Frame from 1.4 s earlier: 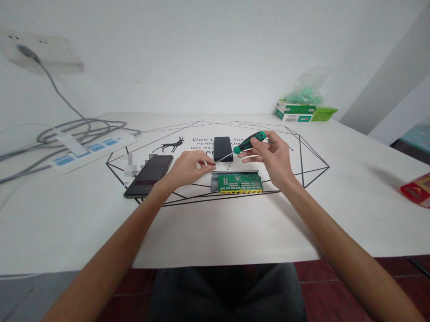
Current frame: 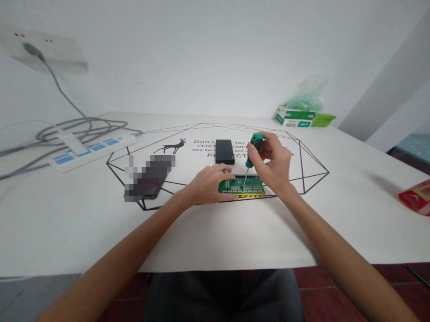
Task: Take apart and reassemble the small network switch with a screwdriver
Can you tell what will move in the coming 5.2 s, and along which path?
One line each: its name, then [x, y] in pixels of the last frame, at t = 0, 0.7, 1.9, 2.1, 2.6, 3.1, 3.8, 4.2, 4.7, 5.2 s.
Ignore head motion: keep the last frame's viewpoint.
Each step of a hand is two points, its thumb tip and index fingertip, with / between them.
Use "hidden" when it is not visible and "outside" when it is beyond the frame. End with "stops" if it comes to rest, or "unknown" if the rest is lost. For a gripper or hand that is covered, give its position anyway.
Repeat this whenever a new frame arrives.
right hand: [249, 146]/[253, 141] [249, 148]/[252, 143] [252, 148]/[248, 134] [247, 149]/[248, 139] [253, 148]/[246, 134] stops

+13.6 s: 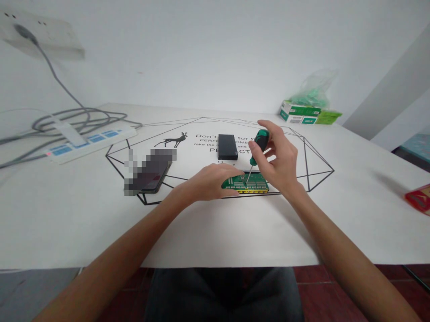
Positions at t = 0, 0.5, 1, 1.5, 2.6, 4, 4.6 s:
green and black screwdriver: [257, 152] [256, 151] [256, 151] [257, 151] [255, 151] [254, 150] [265, 138]
left hand: [238, 193]/[243, 177] [239, 192]/[243, 178] [239, 193]/[243, 177] [239, 193]/[244, 177] [239, 193]/[242, 178] [235, 193]/[244, 177] [220, 155]/[219, 149]
right hand: [253, 145]/[255, 125] [255, 144]/[253, 127] [261, 142]/[256, 126] [259, 142]/[257, 125] [258, 143]/[255, 124] [246, 149]/[250, 128] [262, 138]/[279, 112]

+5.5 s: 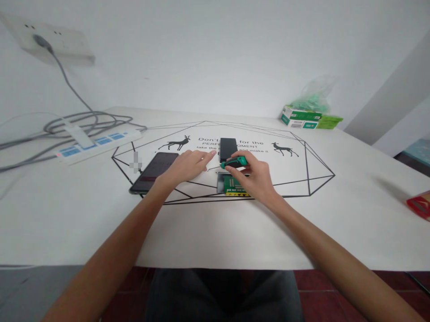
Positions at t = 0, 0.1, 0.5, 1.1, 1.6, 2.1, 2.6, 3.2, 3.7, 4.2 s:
left hand: [215, 155]/[210, 165] [215, 156]/[211, 164] [212, 158]/[211, 162] [207, 164]/[214, 156] stops

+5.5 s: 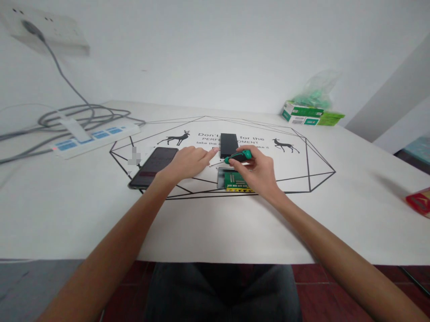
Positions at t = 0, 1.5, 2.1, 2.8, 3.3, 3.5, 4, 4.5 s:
green and black screwdriver: [235, 157] [241, 152] [247, 148] [247, 147] [248, 147] [251, 145] [280, 134] [279, 136]
left hand: [206, 161]/[214, 151] [209, 156]/[210, 156] [214, 161]/[215, 157] [211, 158]/[213, 158] [213, 157]/[214, 157] [215, 160]/[217, 150] [231, 169]/[228, 162] [233, 192]/[230, 177]
right hand: [231, 161]/[237, 153] [237, 155]/[244, 147] [244, 148]/[252, 142] [243, 148]/[251, 142] [244, 147]/[252, 142] [248, 145]/[256, 137] [277, 131]/[294, 109] [275, 131]/[288, 112]

